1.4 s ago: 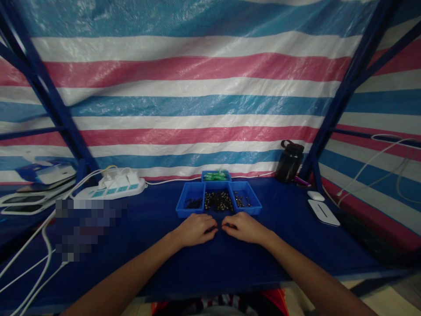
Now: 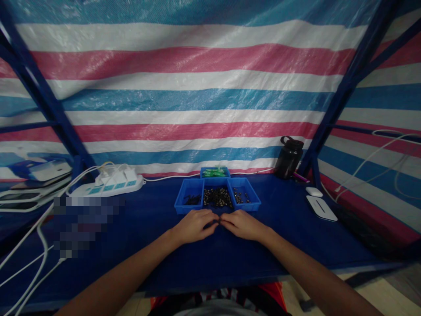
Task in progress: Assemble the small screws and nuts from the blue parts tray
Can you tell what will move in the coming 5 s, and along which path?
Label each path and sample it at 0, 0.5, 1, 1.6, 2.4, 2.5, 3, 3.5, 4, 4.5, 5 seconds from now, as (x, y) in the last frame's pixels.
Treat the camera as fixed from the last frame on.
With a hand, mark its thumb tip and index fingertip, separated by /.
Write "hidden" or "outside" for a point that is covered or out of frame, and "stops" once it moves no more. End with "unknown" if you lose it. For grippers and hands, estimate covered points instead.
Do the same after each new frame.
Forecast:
small black screw with nut: (219, 221) (217, 221) (218, 223) (218, 224) (220, 222) (220, 224) (209, 206) (194, 196) hidden hidden hidden
left hand: (216, 225)/(219, 224) (215, 225)/(216, 224) (215, 227)/(215, 228) (215, 227)/(216, 228) (217, 227)/(219, 227) (216, 227)/(218, 227) (206, 209)/(208, 208) (193, 196)/(193, 195) (212, 218)/(214, 217) (213, 226)/(214, 226) (213, 226)/(213, 227)
right hand: (222, 224)/(222, 227) (224, 223)/(221, 224) (222, 227)/(220, 225) (224, 224)/(222, 225) (222, 227)/(223, 230) (221, 227)/(222, 229) (223, 220)/(220, 208) (224, 220)/(222, 205) (224, 220)/(221, 207) stops

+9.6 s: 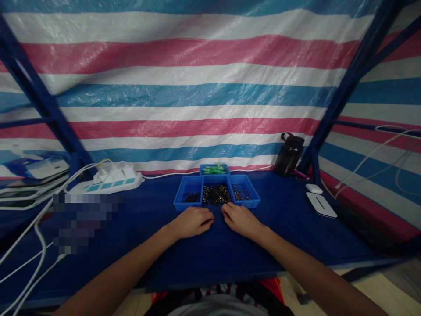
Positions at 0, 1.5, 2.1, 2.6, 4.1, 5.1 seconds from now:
left hand: (211, 222)/(212, 224) (213, 225)/(215, 224) (214, 232)/(224, 225) (213, 226)/(219, 224) stops

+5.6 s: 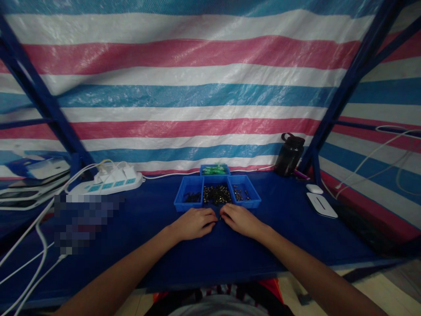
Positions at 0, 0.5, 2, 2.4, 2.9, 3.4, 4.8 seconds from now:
left hand: (213, 225)/(218, 224) (214, 225)/(219, 223) (214, 226)/(222, 222) (217, 230)/(220, 226) (220, 236)/(218, 228) (221, 236)/(220, 227) (217, 229)/(219, 224)

